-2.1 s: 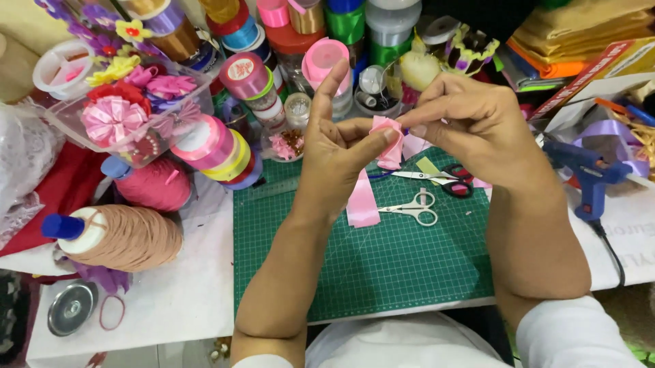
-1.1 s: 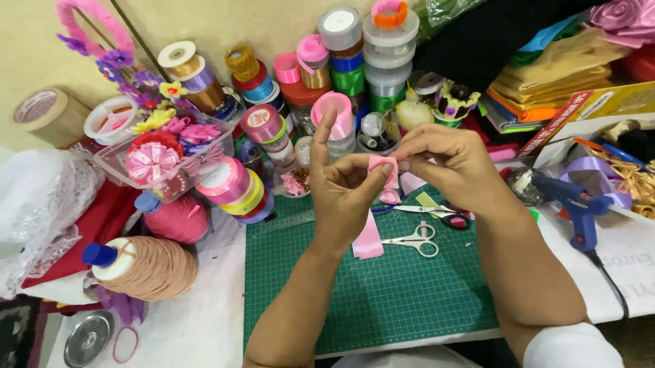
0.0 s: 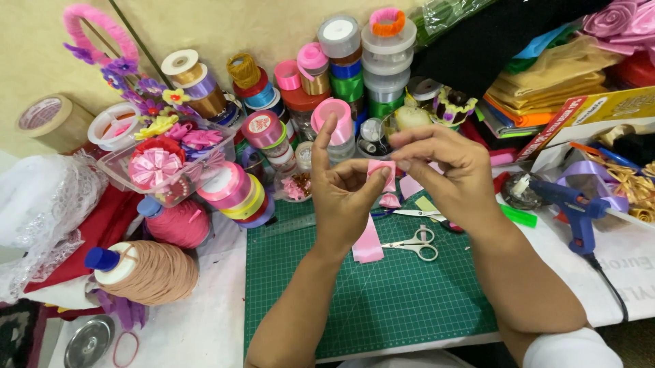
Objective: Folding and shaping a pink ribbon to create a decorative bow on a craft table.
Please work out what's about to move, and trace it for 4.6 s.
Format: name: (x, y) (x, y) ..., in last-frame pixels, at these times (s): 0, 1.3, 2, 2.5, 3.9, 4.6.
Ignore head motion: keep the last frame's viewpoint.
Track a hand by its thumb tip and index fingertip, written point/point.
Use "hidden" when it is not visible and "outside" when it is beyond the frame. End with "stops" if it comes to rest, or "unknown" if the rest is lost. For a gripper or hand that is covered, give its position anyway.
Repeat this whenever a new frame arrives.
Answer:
folded pink ribbon piece: (383, 174) (371, 180) stops
left hand: (391, 168)/(332, 114) (373, 174)/(346, 120) (374, 172)/(346, 119) (373, 173)/(343, 123) (381, 174)/(345, 123) (382, 175)/(341, 122)
right hand: (398, 159)/(395, 155) (388, 172)/(379, 164) (391, 172)/(379, 164) (388, 169)/(375, 163) (403, 160)/(389, 168) (395, 161)/(382, 167)

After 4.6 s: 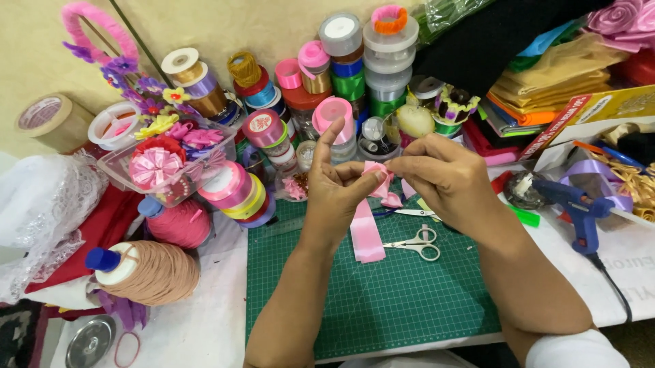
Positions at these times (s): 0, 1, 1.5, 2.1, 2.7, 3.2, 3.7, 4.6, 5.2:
sewing needle with thread: hidden (420, 145) (502, 155) (435, 150) hidden hidden hidden hidden hidden
left hand: (386, 175)/(343, 121) (393, 173)/(343, 116) (385, 169)/(338, 115) (374, 167)/(322, 113) (382, 171)/(328, 113) (384, 175)/(332, 117) (384, 176)/(343, 124) (386, 175)/(343, 122) (385, 177)/(340, 118)
right hand: (399, 161)/(386, 167) (441, 139)/(436, 143) (575, 121)/(576, 118) (453, 142)/(447, 142) (397, 177)/(384, 167) (397, 176)/(385, 169) stops

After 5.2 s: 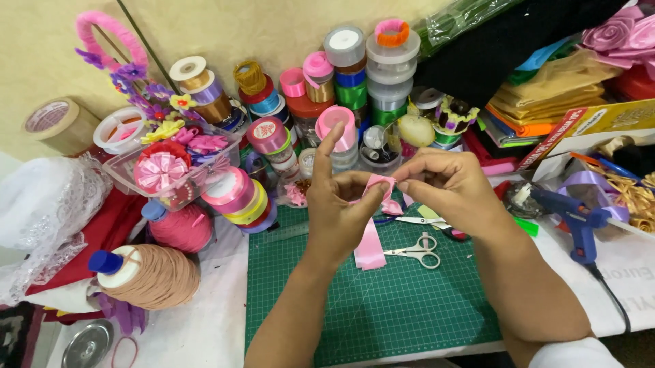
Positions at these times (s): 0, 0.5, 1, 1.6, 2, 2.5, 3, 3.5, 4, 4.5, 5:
left hand: (389, 185)/(345, 127) (391, 192)/(362, 152) (391, 193)/(363, 152) (388, 186)/(356, 146) (386, 185)/(355, 143) (384, 184)/(356, 146) (380, 178)/(361, 150) (380, 171)/(359, 152) (380, 171)/(355, 157) (386, 180)/(354, 148) (387, 177)/(386, 171)
right hand: (399, 185)/(392, 180) (403, 193)/(398, 186) (399, 194)/(395, 188) (399, 188)/(394, 182) (395, 187)/(392, 181) (396, 184)/(390, 178) (395, 183)/(391, 176) (390, 178)/(385, 171) (386, 174)/(382, 164) (390, 181)/(384, 171) (391, 180)/(385, 170)

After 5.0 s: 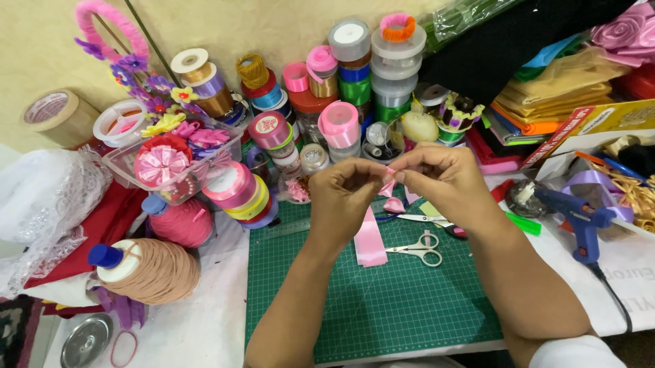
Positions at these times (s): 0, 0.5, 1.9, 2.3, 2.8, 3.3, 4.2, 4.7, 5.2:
left hand: (392, 174)/(391, 167) (384, 177)/(390, 166) (384, 183)/(365, 140) (385, 187)/(367, 143) (386, 178)/(359, 130) (386, 177)/(342, 124) (389, 173)/(352, 133) (388, 172)/(347, 126) (386, 174)/(349, 123)
right hand: (396, 177)/(390, 166) (398, 180)/(392, 170) (398, 188)/(393, 189) (396, 190)/(392, 189) (398, 181)/(394, 179) (399, 181)/(396, 176) (393, 175)/(386, 167) (400, 175)/(394, 167) (398, 183)/(392, 173)

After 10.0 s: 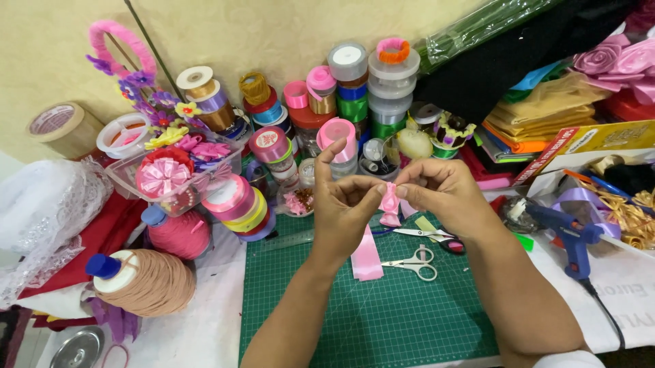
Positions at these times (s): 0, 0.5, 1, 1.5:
folded pink ribbon piece: (389, 198) (389, 195) (386, 207) (387, 212)
left hand: (385, 187)/(345, 139) (387, 186)/(347, 143) (384, 194)/(355, 145) (388, 200)/(361, 148)
right hand: (396, 193)/(397, 188) (393, 186)/(395, 177) (403, 194)/(391, 188) (403, 204)/(395, 195)

